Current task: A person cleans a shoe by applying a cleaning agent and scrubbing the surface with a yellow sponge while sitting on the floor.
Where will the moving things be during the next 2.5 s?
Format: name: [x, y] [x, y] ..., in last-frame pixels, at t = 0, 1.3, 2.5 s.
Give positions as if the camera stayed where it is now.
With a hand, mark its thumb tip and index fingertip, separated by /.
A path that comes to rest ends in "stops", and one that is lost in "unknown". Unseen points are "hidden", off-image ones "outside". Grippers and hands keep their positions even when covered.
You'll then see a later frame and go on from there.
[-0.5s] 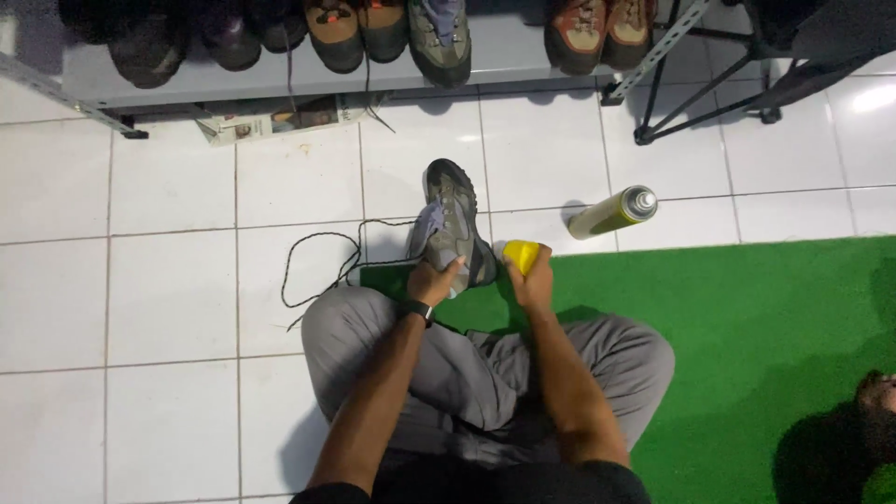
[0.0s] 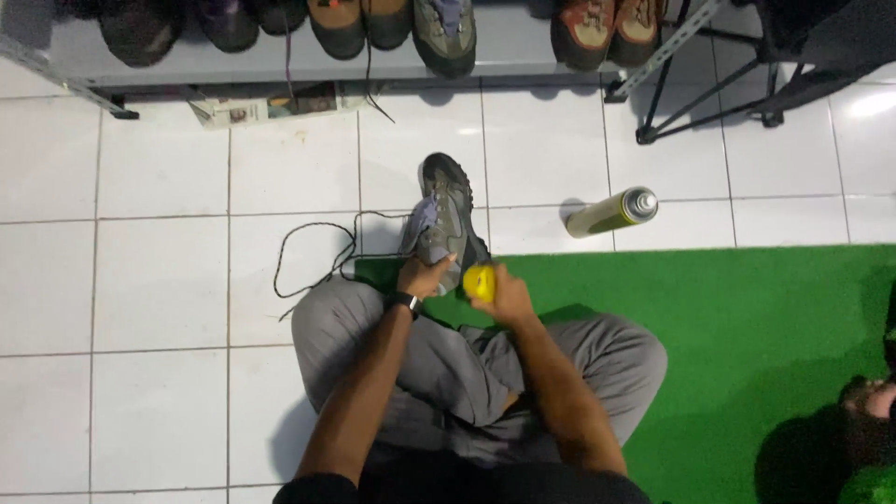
yellow scrubber cap: [480, 281] [491, 231] [498, 287]
left hand: [461, 255]/[436, 269] [447, 264]/[424, 264] [448, 252]/[426, 254]
right hand: [471, 296]/[498, 268] [477, 236]/[503, 226] [491, 297]/[514, 273]

